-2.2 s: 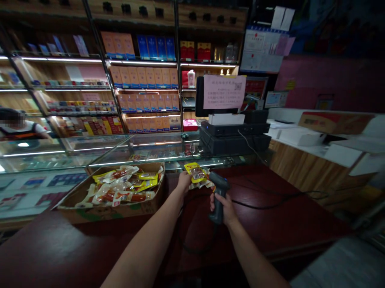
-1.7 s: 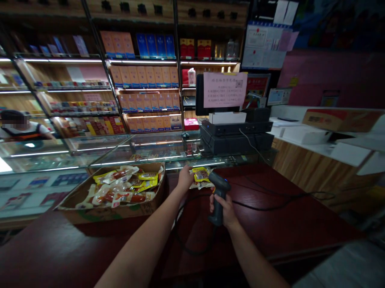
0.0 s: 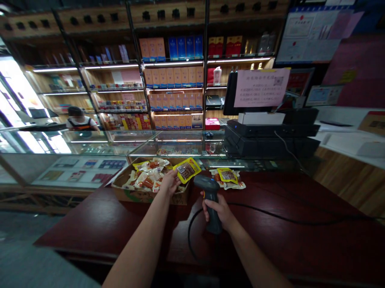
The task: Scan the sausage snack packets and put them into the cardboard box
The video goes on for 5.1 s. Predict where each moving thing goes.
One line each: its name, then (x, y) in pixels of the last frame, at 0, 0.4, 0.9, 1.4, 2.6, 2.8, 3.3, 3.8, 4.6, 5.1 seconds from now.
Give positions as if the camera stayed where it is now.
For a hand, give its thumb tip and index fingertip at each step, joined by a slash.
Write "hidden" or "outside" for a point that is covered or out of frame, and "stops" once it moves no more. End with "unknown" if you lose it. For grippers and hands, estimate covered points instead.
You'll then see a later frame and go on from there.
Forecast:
dark gray barcode scanner: (211, 198) (202, 194) (207, 194) (244, 193) (221, 194) (218, 197) (214, 201) (211, 204) (246, 194) (253, 195)
yellow snack packet: (187, 170) (185, 170) (186, 170) (212, 169) (211, 176) stops
yellow snack packet: hidden hidden hidden (180, 174) (179, 173) (177, 168) (183, 167) (184, 169) (204, 164) (215, 169)
left hand: (178, 168)/(179, 169) (178, 170)/(179, 169) (178, 169)/(179, 168) (207, 171)/(206, 171) (176, 182)/(176, 177) (173, 172)/(175, 174) (177, 164)/(178, 166) (177, 164)/(178, 166) (198, 166)/(198, 163) unknown
right hand: (204, 199)/(201, 194) (194, 193)/(194, 189) (199, 193)/(199, 190) (238, 191)/(237, 190) (215, 193)/(213, 189) (212, 197)/(210, 191) (210, 203)/(206, 197) (206, 206)/(203, 201) (240, 192)/(238, 191) (248, 193)/(244, 191)

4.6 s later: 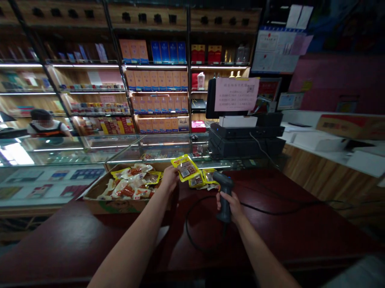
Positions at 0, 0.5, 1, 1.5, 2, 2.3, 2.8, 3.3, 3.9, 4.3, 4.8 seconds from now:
dark gray barcode scanner: (225, 194) (232, 194) (227, 195) (205, 196) (205, 197) (204, 198) (198, 202) (188, 202) (206, 196) (224, 192) (223, 192)
yellow snack packet: (186, 168) (197, 171) (208, 174) (208, 174) (208, 174) (208, 174) (208, 174) (208, 174) (208, 174) hidden hidden
yellow snack packet: (153, 178) (153, 178) (154, 176) (155, 174) (164, 175) (169, 173) (172, 176) (169, 174) (171, 172) (196, 173) (200, 173)
right hand: (219, 193)/(218, 191) (226, 192)/(224, 190) (221, 194)/(219, 190) (199, 195)/(198, 191) (200, 197)/(199, 192) (199, 197)/(198, 193) (192, 203)/(191, 198) (178, 204)/(181, 199) (200, 196)/(199, 192) (220, 191)/(218, 189) (218, 191)/(216, 190)

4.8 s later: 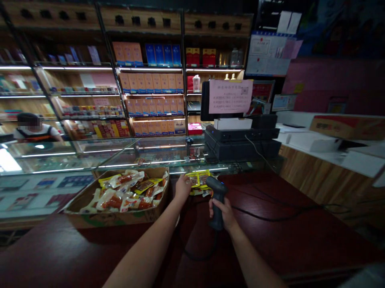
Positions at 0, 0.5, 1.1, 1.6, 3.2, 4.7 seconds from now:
dark gray barcode scanner: (218, 199) (210, 202) (199, 205) (195, 210) (224, 195) (192, 205)
clear and white sausage packet: (128, 178) (133, 177) (150, 174) (162, 184) (198, 175) (196, 178)
left hand: (190, 182)/(191, 179) (132, 175)/(131, 175) (150, 181)/(147, 177) (162, 191)/(161, 188) (201, 177)/(202, 179) unknown
right hand: (212, 199)/(211, 197) (204, 202)/(202, 197) (193, 206)/(191, 200) (191, 210)/(189, 206) (219, 194)/(217, 196) (187, 206)/(185, 200)

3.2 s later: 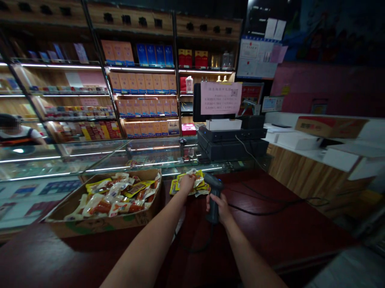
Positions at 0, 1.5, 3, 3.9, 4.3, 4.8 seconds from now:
dark gray barcode scanner: (215, 194) (184, 206) (193, 203) (215, 199) (214, 199) (186, 203)
yellow snack packet: (135, 189) hidden (165, 173) (193, 178) stops
right hand: (210, 194)/(209, 196) (178, 207)/(177, 202) (186, 204)/(187, 203) (210, 198)/(208, 200) (209, 199)/(208, 195) (179, 204)/(179, 199)

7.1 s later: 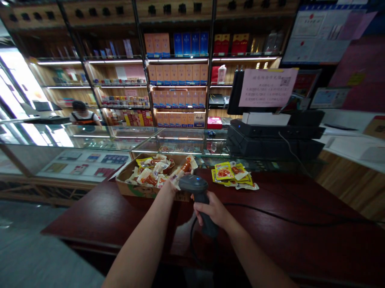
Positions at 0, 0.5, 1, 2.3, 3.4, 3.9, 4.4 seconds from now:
dark gray barcode scanner: (202, 199) (220, 196) (246, 194) (225, 193) (219, 199) (222, 197) (242, 191)
clear and white sausage packet: hidden (188, 167) (215, 168) (209, 176) (209, 176) (209, 176) hidden
clear and white sausage packet: hidden hidden (151, 176) (147, 171) (184, 170) (187, 171) (209, 173)
right hand: (193, 204)/(193, 198) (213, 198)/(211, 193) (242, 192)/(239, 189) (220, 193)/(217, 188) (214, 198)/(212, 196) (217, 195)/(216, 192) (237, 189)/(235, 188)

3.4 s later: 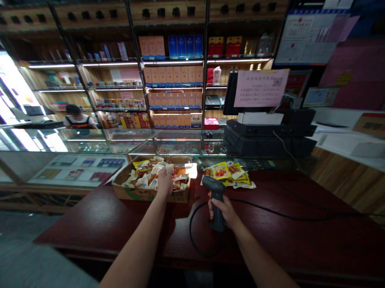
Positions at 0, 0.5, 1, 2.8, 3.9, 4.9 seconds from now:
dark gray barcode scanner: (217, 198) (220, 197) (239, 190) (214, 198) (213, 200) (196, 189)
clear and white sausage packet: (182, 171) (184, 172) (206, 173) (209, 172) (209, 172) hidden
clear and white sausage packet: hidden hidden hidden (166, 172) (183, 166) (185, 166)
left hand: (174, 168)/(172, 167) (175, 168)/(173, 173) (204, 171)/(200, 167) (168, 171)/(166, 168) (177, 170)/(179, 168) (181, 177)/(182, 164)
right hand: (212, 198)/(210, 196) (215, 194)/(213, 192) (234, 188)/(232, 188) (210, 198)/(208, 194) (208, 200)/(206, 196) (188, 189)/(189, 186)

